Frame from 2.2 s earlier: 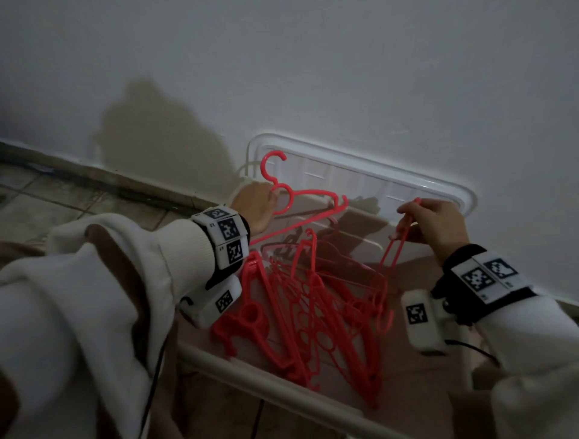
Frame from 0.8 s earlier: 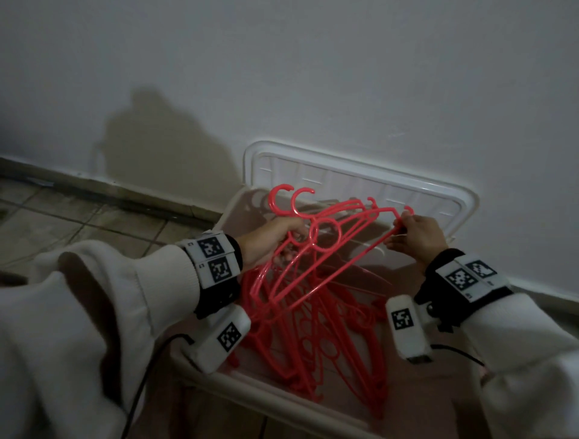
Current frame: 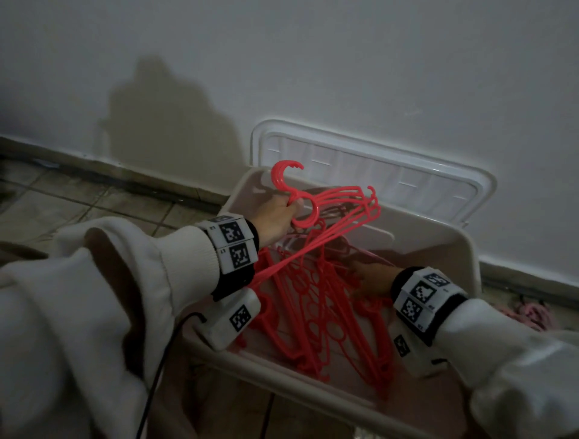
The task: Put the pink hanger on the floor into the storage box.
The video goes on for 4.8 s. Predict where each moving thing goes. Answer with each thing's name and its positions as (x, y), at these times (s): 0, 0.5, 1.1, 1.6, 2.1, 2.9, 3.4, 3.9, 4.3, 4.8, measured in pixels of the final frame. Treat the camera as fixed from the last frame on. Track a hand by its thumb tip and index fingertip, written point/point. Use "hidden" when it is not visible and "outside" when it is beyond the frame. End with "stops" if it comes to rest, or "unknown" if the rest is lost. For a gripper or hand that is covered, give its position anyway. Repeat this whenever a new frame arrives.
bunch of red hangers: (309, 217) (309, 210) (298, 207) (305, 206) (306, 204) (312, 204) (315, 205) (311, 207) stops
left hand: (301, 197)/(306, 207) (300, 190)/(301, 203) (288, 186)/(287, 207) (295, 185)/(294, 206) (297, 182)/(296, 204) (302, 181)/(305, 197) (308, 182)/(307, 196) (303, 183)/(303, 201) stops
right hand: (348, 296)/(347, 269) (355, 273)/(356, 252) (306, 351)/(296, 338) (336, 279)/(335, 274) (342, 279)/(347, 285) (362, 259)/(372, 262) (372, 222)/(371, 240) (362, 264)/(365, 233) (347, 291)/(341, 288) (350, 286)/(346, 283)

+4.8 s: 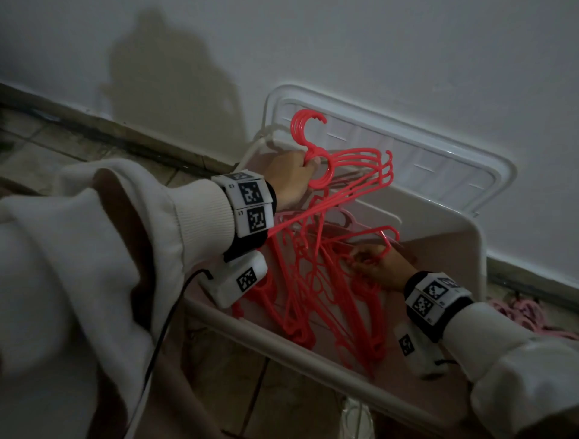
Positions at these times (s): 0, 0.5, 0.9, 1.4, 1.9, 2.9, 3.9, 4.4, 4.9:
bunch of red hangers: (323, 178) (321, 178) (313, 172) (306, 169) (303, 170) (300, 149) (302, 152) stops
red plastic hanger: (331, 246) (334, 243) (336, 226) (327, 234) (341, 217) (337, 265) hidden hidden hidden
left hand: (317, 152)/(316, 174) (315, 152)/(309, 179) (320, 150)/(308, 169) (307, 149)/(298, 158) (304, 150)/(298, 171) (285, 119)/(291, 145) (289, 123)/(292, 150) (297, 130)/(297, 149) (292, 126)/(299, 152)
right hand: (352, 266)/(349, 262) (339, 236)/(349, 251) (350, 235)/(360, 231) (341, 252)/(347, 254) (360, 211)/(367, 219) (370, 238)/(387, 234) (334, 271)/(342, 277) (335, 292)/(337, 278) (336, 256)/(329, 254)

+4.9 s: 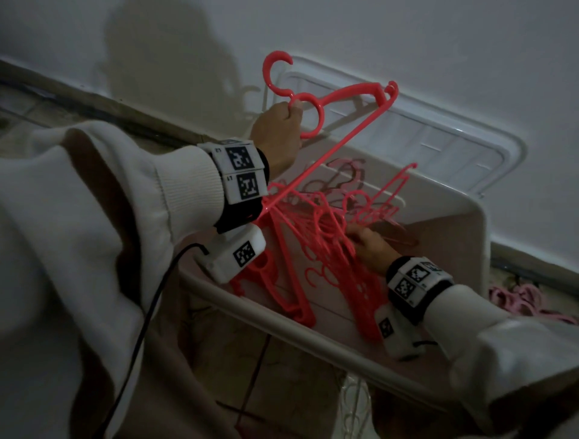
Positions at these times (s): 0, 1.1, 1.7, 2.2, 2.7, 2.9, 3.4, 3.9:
bunch of red hangers: (308, 127) (327, 156) (335, 167) (342, 175) (335, 163) (328, 146) (299, 101) (297, 91)
red plastic hanger: (348, 217) (357, 203) (361, 202) (364, 206) (361, 204) (359, 207) (368, 200) (363, 197)
left hand: (296, 99)/(302, 128) (340, 193)/(318, 153) (322, 213)/(313, 151) (327, 212)/(325, 160) (321, 197)/(321, 137) (341, 163)/(317, 119) (286, 92)/(282, 102) (282, 83)/(280, 90)
right hand: (338, 237)/(331, 235) (359, 209)/(357, 209) (356, 213)/(352, 211) (357, 214)/(351, 212) (360, 220)/(352, 218) (362, 221)/(357, 218) (371, 213)/(372, 203) (370, 205)/(366, 203)

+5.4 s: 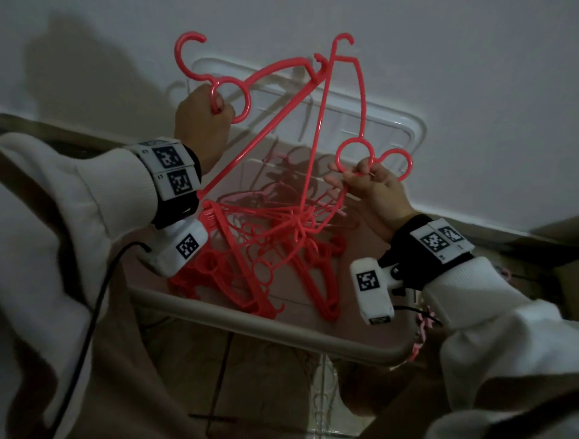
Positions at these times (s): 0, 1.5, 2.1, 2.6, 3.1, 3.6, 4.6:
bunch of red hangers: (235, 112) (284, 217) (286, 209) (283, 210) (282, 200) (284, 201) (279, 206)
red plastic hanger: (344, 156) (339, 157) (327, 173) (317, 189) (321, 188) (320, 195) (317, 194)
left hand: (224, 107)/(221, 112) (291, 201)/(294, 204) (294, 185)/(289, 192) (288, 184)/(280, 189) (290, 178)/(275, 188) (290, 188)/(306, 172) (291, 193)/(287, 184)
right hand: (342, 178)/(360, 173) (338, 177)/(356, 172) (330, 191)/(337, 182) (315, 205)/(337, 190) (312, 207)/(342, 189) (312, 216)/(337, 197) (315, 206)/(336, 195)

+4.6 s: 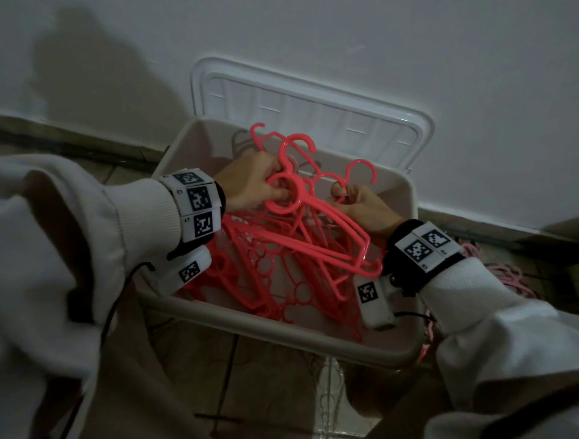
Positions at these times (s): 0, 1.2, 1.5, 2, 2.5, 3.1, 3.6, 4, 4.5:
bunch of red hangers: (283, 206) (276, 212) (274, 218) (255, 205) (244, 189) (247, 190) (240, 170) (231, 160) (234, 163)
red plastic hanger: (322, 195) (323, 191) (336, 183) (384, 129) (294, 198) hidden hidden hidden hidden
red plastic hanger: hidden hidden hidden hidden hidden hidden hidden (293, 223) (307, 231)
pale pink hanger: hidden hidden (310, 193) (282, 188) hidden hidden (289, 205) hidden hidden
left hand: (295, 194)/(292, 184) (281, 200)/(271, 196) (281, 209)/(276, 199) (258, 188)/(245, 196) (238, 182)/(234, 189) (254, 176)/(252, 189) (247, 148)/(238, 173) (233, 136)/(220, 160) (235, 139)/(223, 167)
right hand: (320, 206)/(341, 196) (322, 203)/(343, 192) (339, 176)/(356, 175) (417, 105)/(396, 113) (296, 167)/(291, 178) (295, 165)/(293, 157) (306, 229)/(302, 220) (318, 194)/(318, 192) (340, 204)/(338, 204)

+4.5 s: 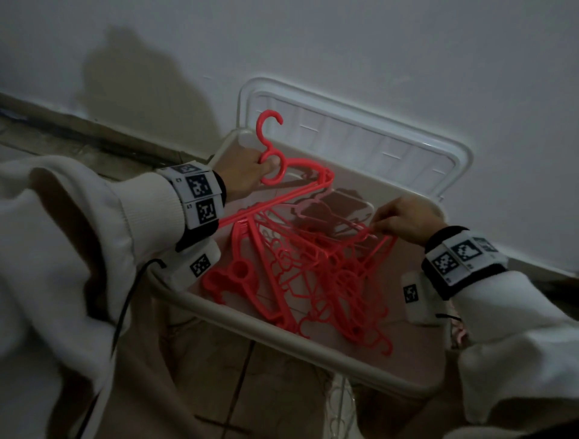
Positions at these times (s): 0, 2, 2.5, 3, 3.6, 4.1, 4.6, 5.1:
bunch of red hangers: (273, 177) (274, 215) (294, 219) (287, 215) (281, 200) (270, 183) (272, 178) (276, 178)
red plastic hanger: (335, 249) (325, 204) (333, 223) (314, 226) hidden hidden hidden hidden
red plastic hanger: hidden hidden hidden hidden hidden (314, 242) (305, 228) (312, 236)
left hand: (277, 154)/(264, 180) (287, 198)/(277, 210) (305, 205)/(290, 217) (302, 206)/(297, 226) (289, 207)/(281, 207) (280, 170)/(276, 184) (282, 163)/(276, 180) (286, 166)/(281, 179)
right hand: (371, 226)/(369, 226) (394, 217)/(392, 215) (338, 218)/(336, 214) (320, 205)/(312, 204) (330, 233)/(332, 220) (327, 226)/(325, 220) (358, 220)/(361, 228) (359, 253)/(359, 248)

